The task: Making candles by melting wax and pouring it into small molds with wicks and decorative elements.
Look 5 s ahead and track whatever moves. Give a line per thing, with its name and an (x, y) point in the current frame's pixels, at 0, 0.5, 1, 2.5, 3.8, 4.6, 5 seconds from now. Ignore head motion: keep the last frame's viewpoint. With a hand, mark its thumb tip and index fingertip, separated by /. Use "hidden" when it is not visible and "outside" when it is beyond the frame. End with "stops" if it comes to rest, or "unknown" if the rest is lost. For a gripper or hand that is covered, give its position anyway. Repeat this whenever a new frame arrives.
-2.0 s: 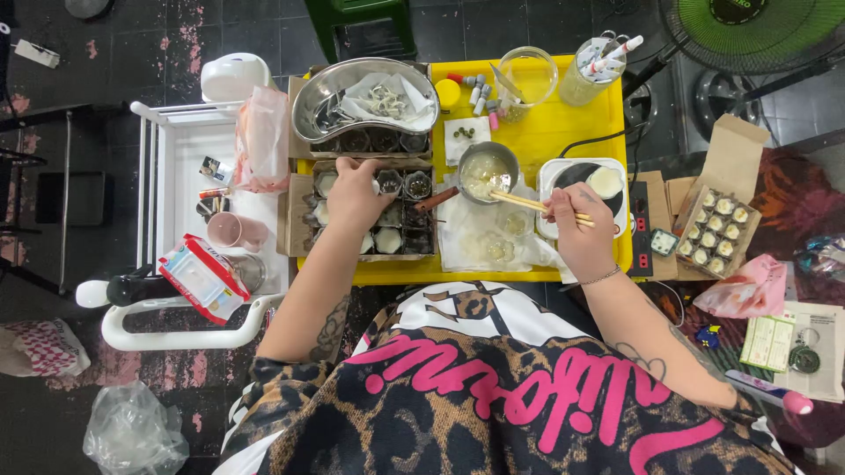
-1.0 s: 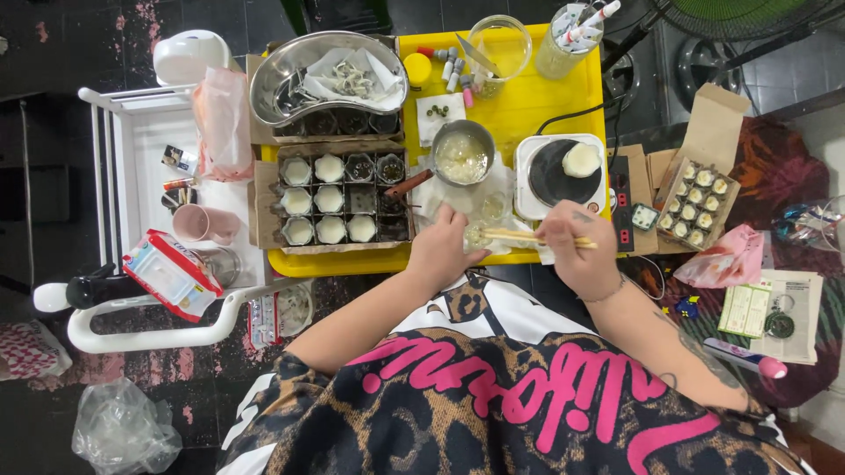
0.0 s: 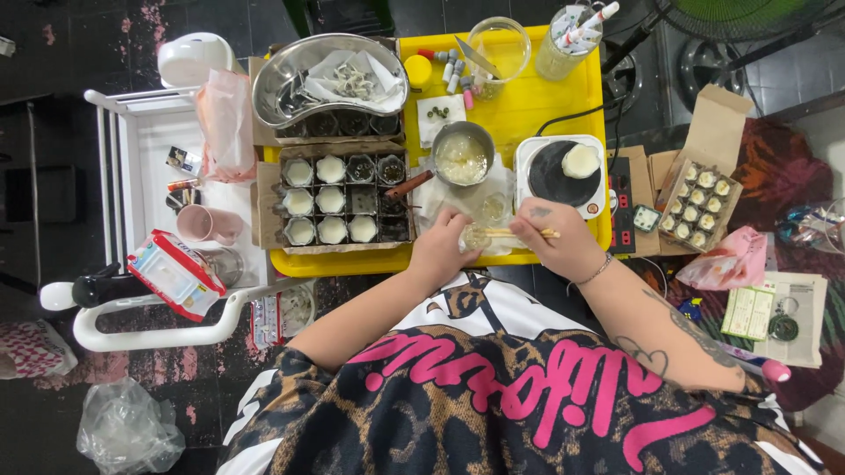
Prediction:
pair of wooden chopsticks: (518, 234) (545, 219) (546, 206) (537, 182) (535, 178) (522, 190) (522, 190)
small faceted glass cup: (473, 237) (463, 232) (455, 208) (475, 143) (460, 140) (401, 183) (401, 192)
left hand: (480, 251)/(469, 222) (479, 242)/(459, 219) (465, 222)/(450, 196) (463, 139)/(469, 132) (448, 156)/(440, 117) (411, 198)/(385, 178) (406, 211)/(391, 184)
right hand: (511, 223)/(526, 233) (581, 187)/(563, 214) (600, 175)/(579, 204) (564, 173)/(544, 190) (562, 170)/(543, 181) (548, 177)/(533, 192) (551, 176)/(536, 192)

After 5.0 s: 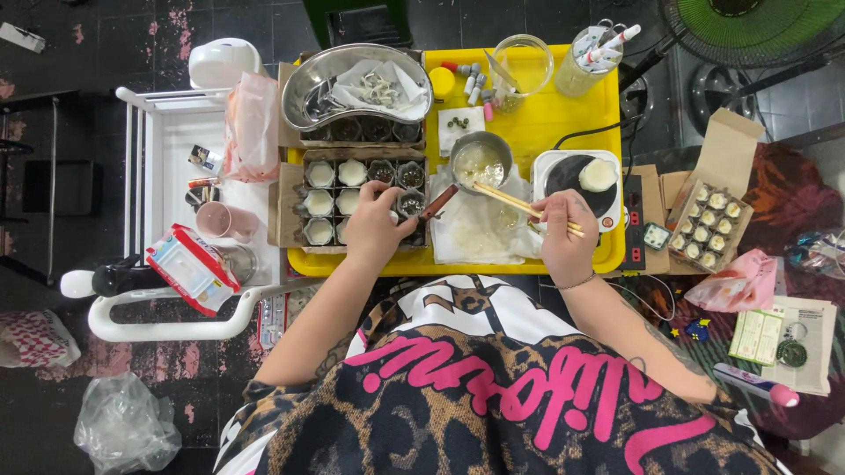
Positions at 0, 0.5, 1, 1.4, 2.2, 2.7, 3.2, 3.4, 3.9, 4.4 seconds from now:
pair of wooden chopsticks: (527, 208) (528, 203) (563, 216) (538, 221) (532, 228) (543, 224) (562, 203) (546, 185) (525, 183) (546, 191)
small faceted glass cup: (507, 220) (507, 220) (507, 220) (496, 220) (486, 230) (485, 228) (470, 207) (461, 181) (461, 160) (480, 157)
left hand: (413, 223)/(400, 195) (411, 216)/(401, 201) (495, 248)/(477, 215) (506, 239)/(494, 207) (494, 245)/(485, 216) (493, 243)/(481, 216) (487, 222)/(468, 190) (469, 201)/(451, 161) (450, 164)/(458, 146) (483, 147)/(484, 145)
right hand: (556, 197)/(540, 212) (561, 194)/(543, 208) (602, 197)/(576, 217) (542, 200)/(542, 217) (531, 213)/(530, 226) (555, 201)/(553, 222) (603, 175)/(577, 197) (589, 163)/(569, 185) (557, 172)/(539, 188) (584, 186)/(560, 201)

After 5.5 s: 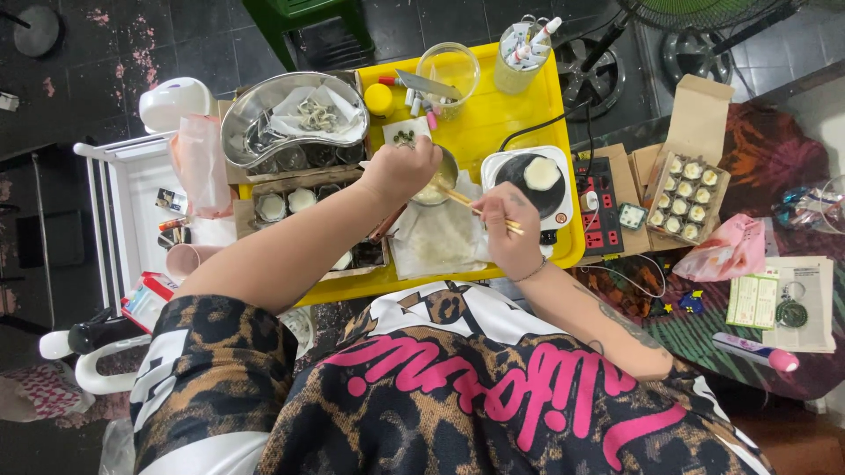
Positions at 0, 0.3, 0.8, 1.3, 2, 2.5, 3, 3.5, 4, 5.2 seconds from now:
pair of wooden chopsticks: (475, 207) (479, 198) (472, 203) (468, 210) (472, 210) (333, 232) (286, 235) (297, 227) (295, 229) (299, 215)
small faceted glass cup: (428, 174) (426, 172) (409, 170) (350, 249) (365, 249) stops
left hand: (420, 161)/(424, 151) (418, 166)/(421, 159) (411, 190)/(386, 157) (359, 259)/(333, 243) (334, 256)/(314, 247) (271, 271)/(263, 268) (259, 264)/(259, 266) (264, 266)/(270, 274) stops
right hand: (490, 197)/(478, 210) (495, 187)/(484, 200) (493, 197)/(482, 208) (492, 204)/(485, 218) (501, 204)/(493, 219) (330, 218)/(344, 226) (276, 251)/(288, 242) (286, 234)/(306, 228) (280, 237)/(303, 231) (274, 198)/(301, 207)

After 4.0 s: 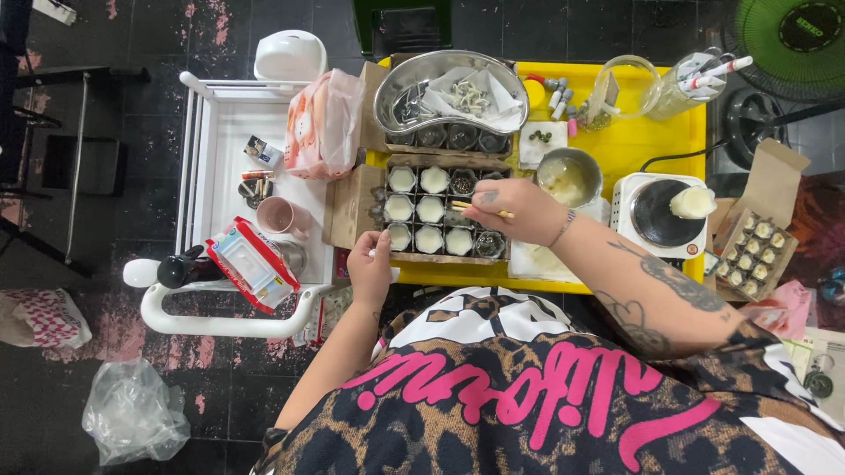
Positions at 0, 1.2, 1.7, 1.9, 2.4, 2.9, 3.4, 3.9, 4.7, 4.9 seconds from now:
pair of wooden chopsticks: (482, 210) (488, 197) (485, 201) (481, 204) (470, 206) (479, 214) (485, 216) (485, 192) (479, 214) (490, 209)
right hand: (467, 214)/(488, 213) (473, 174)/(488, 188) (469, 172)/(487, 190) (463, 175)/(478, 191) (448, 199)/(461, 207) (462, 206)/(481, 213) (468, 213)/(485, 214) (466, 177)/(485, 195) (456, 213)/(475, 215) (468, 219)/(489, 217)

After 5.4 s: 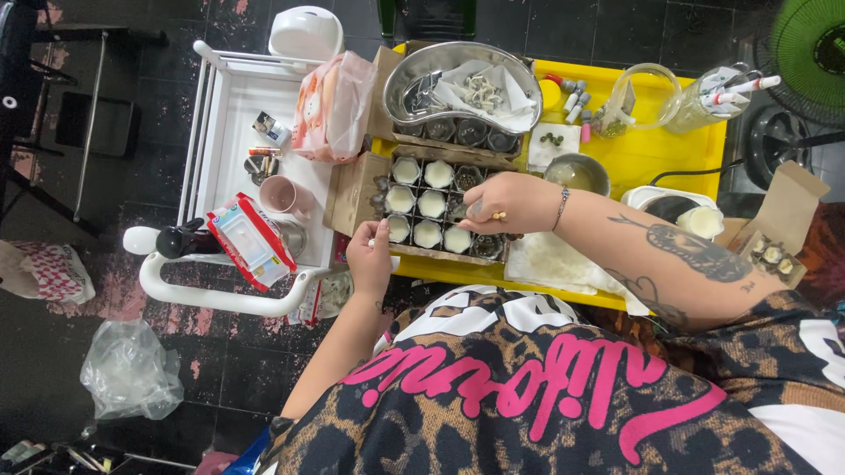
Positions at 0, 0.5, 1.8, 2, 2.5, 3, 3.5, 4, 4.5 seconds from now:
pair of wooden chopsticks: (483, 216) (479, 207) (487, 202) (488, 200) (494, 217) (490, 220) (519, 212) (653, 211) (613, 196)
small white wax lump: hidden hidden hidden hidden hidden hidden (461, 205) (576, 181) hidden
right hand: (465, 232)/(494, 221) (460, 222)/(486, 214) (468, 214)/(491, 207) (468, 214)/(485, 210) (477, 232)/(489, 230) (478, 227)/(499, 230) (530, 201)/(525, 218) (692, 197)/(665, 210) (613, 187)/(613, 204)

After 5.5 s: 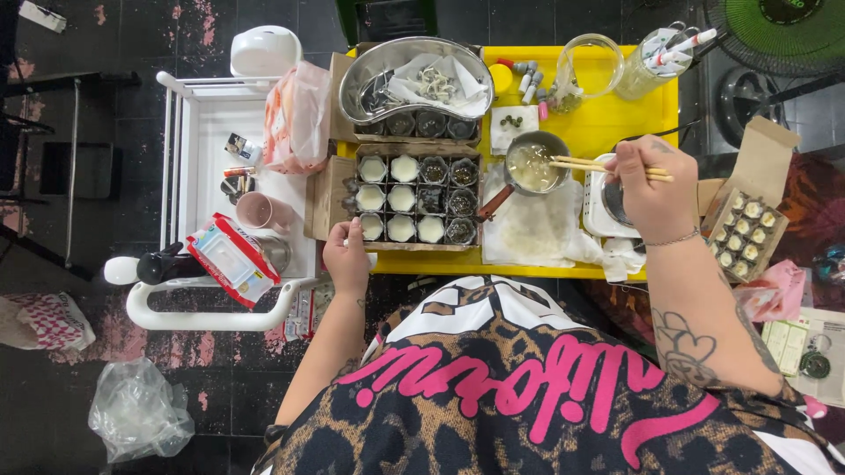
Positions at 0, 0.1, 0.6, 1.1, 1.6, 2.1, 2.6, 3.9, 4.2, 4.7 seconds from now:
pair of wooden chopsticks: (610, 169) (606, 169) (595, 173) (450, 199) (444, 204) (439, 212) (441, 186) (451, 171) (506, 149) (587, 172)
small white wax lump: hidden hidden hidden hidden hidden hidden hidden (422, 203) (434, 183) hidden
right hand: (619, 143)/(611, 162) (610, 147)/(607, 169) (621, 143)/(601, 167) (438, 185)/(456, 195) (428, 193)/(445, 207) (423, 204)/(439, 210) (422, 183)/(440, 186) (449, 122)/(457, 156) (534, 87)/(525, 130) (596, 154)/(592, 175)

